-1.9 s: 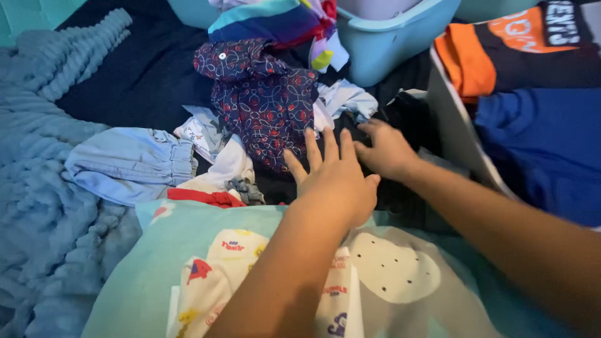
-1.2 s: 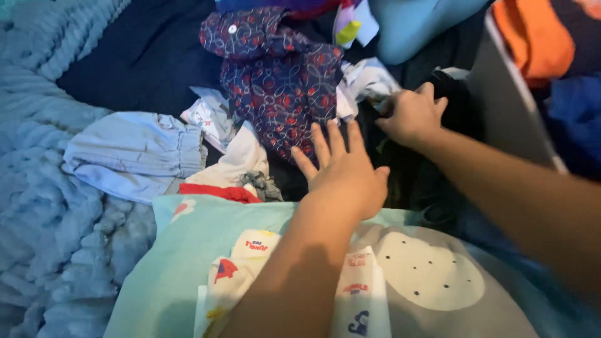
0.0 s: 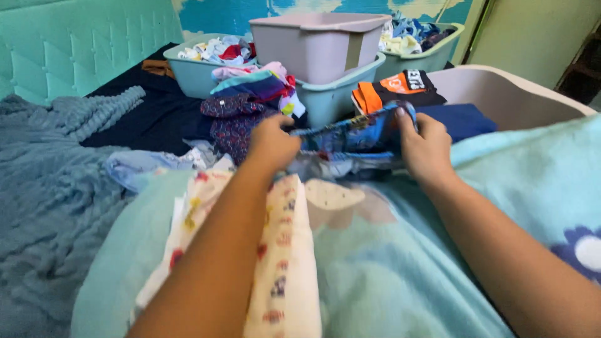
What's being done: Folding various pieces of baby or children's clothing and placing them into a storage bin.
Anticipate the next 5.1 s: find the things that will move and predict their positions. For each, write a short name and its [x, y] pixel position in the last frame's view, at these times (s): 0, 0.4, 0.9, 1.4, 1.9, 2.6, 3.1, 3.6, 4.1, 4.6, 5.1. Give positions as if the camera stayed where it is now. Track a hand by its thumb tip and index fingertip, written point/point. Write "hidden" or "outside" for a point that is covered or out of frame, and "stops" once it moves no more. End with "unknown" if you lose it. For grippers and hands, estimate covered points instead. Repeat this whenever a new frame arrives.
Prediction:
light blue shorts with colorful waistband: [347, 150] [349, 159] [357, 160] [355, 168] [354, 165] [363, 100] [375, 156] [364, 183] [362, 200] [354, 118] [370, 66]
left hand: [295, 138]/[290, 121] [287, 139]/[278, 133] [308, 165]/[311, 124] [289, 150]/[295, 138] [291, 145]/[304, 130] [312, 23]/[291, 31] [300, 137]/[287, 132] [310, 159]/[300, 162] [310, 174]/[298, 171] [293, 19]/[291, 35] outside
right hand: [400, 113]/[404, 129] [427, 144]/[417, 124] [414, 155]/[418, 158] [421, 167]/[421, 156] [430, 156]/[426, 141] [465, 32]/[472, 31] [466, 131]/[473, 134] [435, 164]/[433, 179] [417, 195]/[410, 202] [484, 37]/[460, 50] outside

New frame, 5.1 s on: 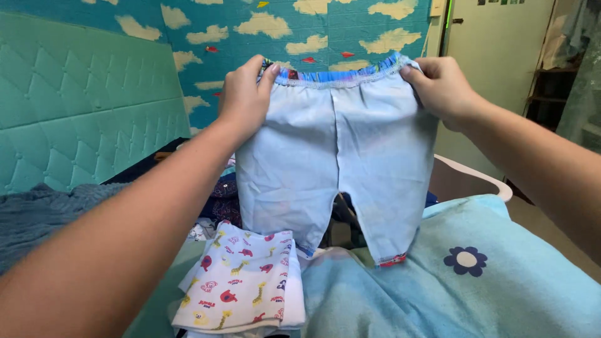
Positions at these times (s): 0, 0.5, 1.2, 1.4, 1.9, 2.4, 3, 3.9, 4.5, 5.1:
light blue shorts with colorful waistband: [336, 150] [349, 159] [339, 161] [335, 161] [334, 146] [331, 137] [333, 129] [354, 206] [350, 250] [350, 251]
left hand: [277, 65]/[263, 77] [270, 73]/[279, 81] [321, 61]/[326, 74] [322, 60]/[336, 75] [316, 85]/[301, 85] [304, 71]/[303, 61] [305, 55]/[305, 57] [322, 182]/[343, 193] [324, 238]/[322, 217] [323, 242]/[332, 237]
right hand: [403, 69]/[395, 77] [391, 71]/[386, 87] [347, 82]/[340, 91] [343, 67]/[335, 84] [360, 47]/[339, 66] [358, 36]/[357, 56] [371, 24]/[355, 40] [387, 142]/[368, 161] [380, 237]/[369, 219] [381, 235]/[372, 233]

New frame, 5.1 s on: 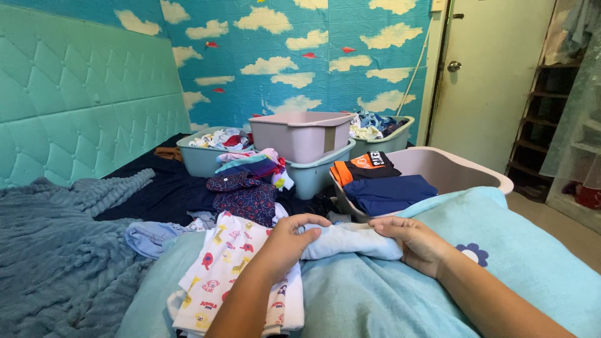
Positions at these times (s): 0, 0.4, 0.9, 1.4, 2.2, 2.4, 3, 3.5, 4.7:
light blue shorts with colorful waistband: [349, 241] [350, 234] [352, 235] [350, 228] [356, 218] [354, 220] [353, 223] [361, 229] [374, 235]
left hand: [322, 232]/[331, 227] [316, 219]/[326, 215] [327, 231]/[333, 215] [324, 233]/[321, 202] [334, 231]/[326, 195] [324, 226]/[315, 195] [315, 218]/[314, 210] [322, 238]/[318, 230] [323, 243]/[329, 230]
right hand: [380, 226]/[371, 224] [380, 219]/[370, 218] [377, 217]/[369, 216] [389, 221]/[382, 218] [400, 205]/[392, 198] [395, 214]/[390, 197] [389, 223]/[385, 215] [412, 231]/[405, 230] [426, 247]/[419, 246]

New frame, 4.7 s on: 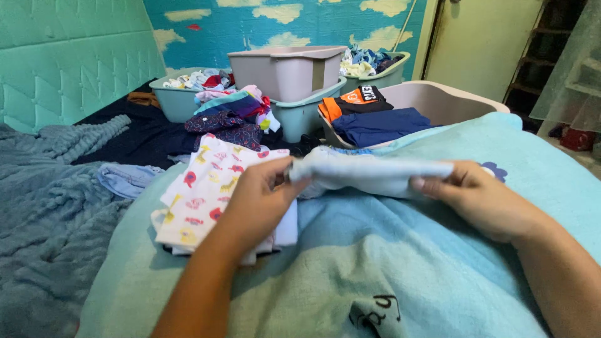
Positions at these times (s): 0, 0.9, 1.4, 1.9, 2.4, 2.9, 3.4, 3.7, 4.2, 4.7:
light blue shorts with colorful waistband: [366, 175] [350, 162] [351, 173] [351, 168] [350, 166] [343, 110] [278, 134] [238, 163] [244, 177] [245, 180]
stack of folded clothes with white animal-print garment: [214, 197] [214, 197] [214, 197] [214, 197] [214, 197] [214, 197] [214, 197] [214, 197] [214, 197] [249, 235]
left hand: [311, 181]/[318, 169] [326, 162]/[328, 143] [323, 155]/[307, 162] [334, 161]/[311, 149] [320, 156]/[330, 134] [326, 107]/[322, 78] [297, 163]/[263, 122] [299, 228]/[249, 178] [286, 245]/[282, 212] [239, 179]/[239, 172]
right hand: [419, 186]/[412, 187] [375, 160]/[366, 146] [376, 174]/[374, 159] [376, 179]/[376, 158] [375, 171]/[375, 148] [404, 122]/[383, 145] [322, 120]/[303, 121] [278, 145]/[296, 103] [272, 164]/[268, 142] [263, 180]/[271, 163]

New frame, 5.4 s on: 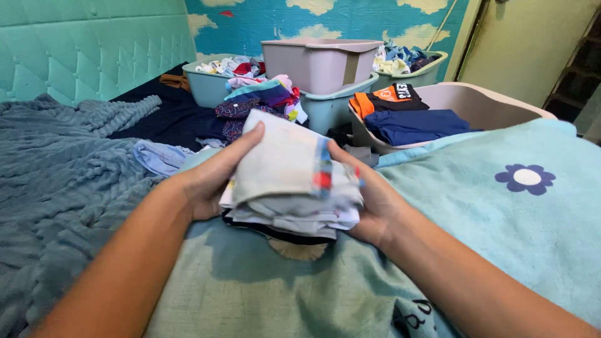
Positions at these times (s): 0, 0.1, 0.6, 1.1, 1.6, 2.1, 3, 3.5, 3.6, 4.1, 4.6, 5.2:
light blue shorts with colorful waistband: [286, 164] [292, 166] [346, 104] [347, 127] [367, 117] [406, 99] [426, 80] [444, 89] [457, 91] [470, 107] [466, 92] [468, 119]
stack of folded clothes with white animal-print garment: [286, 221] [287, 223] [339, 157] [345, 189] [364, 178] [401, 151] [416, 113] [425, 120] [434, 125] [444, 138] [444, 115] [448, 126]
left hand: [259, 125]/[290, 155] [266, 130]/[291, 154] [331, 81]/[351, 106] [330, 101]/[348, 122] [357, 100]/[368, 123] [393, 78]/[404, 101] unknown
right hand: [332, 143]/[299, 156] [334, 140]/[300, 152] [372, 91]/[344, 101] [369, 118]/[352, 126] [389, 106]/[372, 117] [427, 91]/[415, 110] [440, 76]/[429, 86] [452, 85]/[442, 101] [455, 84]/[442, 97] [468, 106]/[466, 109] [456, 102]/[449, 105] [452, 109]/[452, 114]

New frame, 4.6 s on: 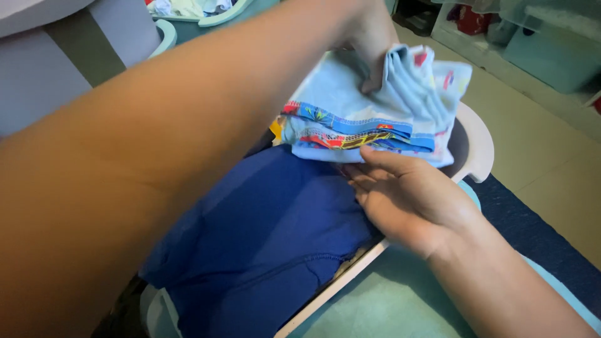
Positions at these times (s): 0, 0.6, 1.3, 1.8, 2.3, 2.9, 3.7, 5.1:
light blue shorts with colorful waistband: [376, 103] [389, 131] [414, 96] [395, 123] [395, 122] [385, 105] [407, 122] outside
stack of folded clothes with white animal-print garment: [347, 155] [360, 143] [444, 106] [436, 144] [439, 141] [407, 104] [439, 137] outside
left hand: [380, 69]/[403, 67] [384, 135]/[393, 132] [397, 118]/[414, 107] [333, 142]/[345, 124] [364, 118]/[350, 131] [359, 131]/[360, 138] [375, 162]/[396, 106] outside
right hand: [364, 152]/[351, 139] [360, 151]/[361, 154] [369, 129]/[362, 127] [335, 166]/[368, 173] [331, 176]/[353, 154] [337, 150]/[338, 130] [338, 178]/[381, 186] outside

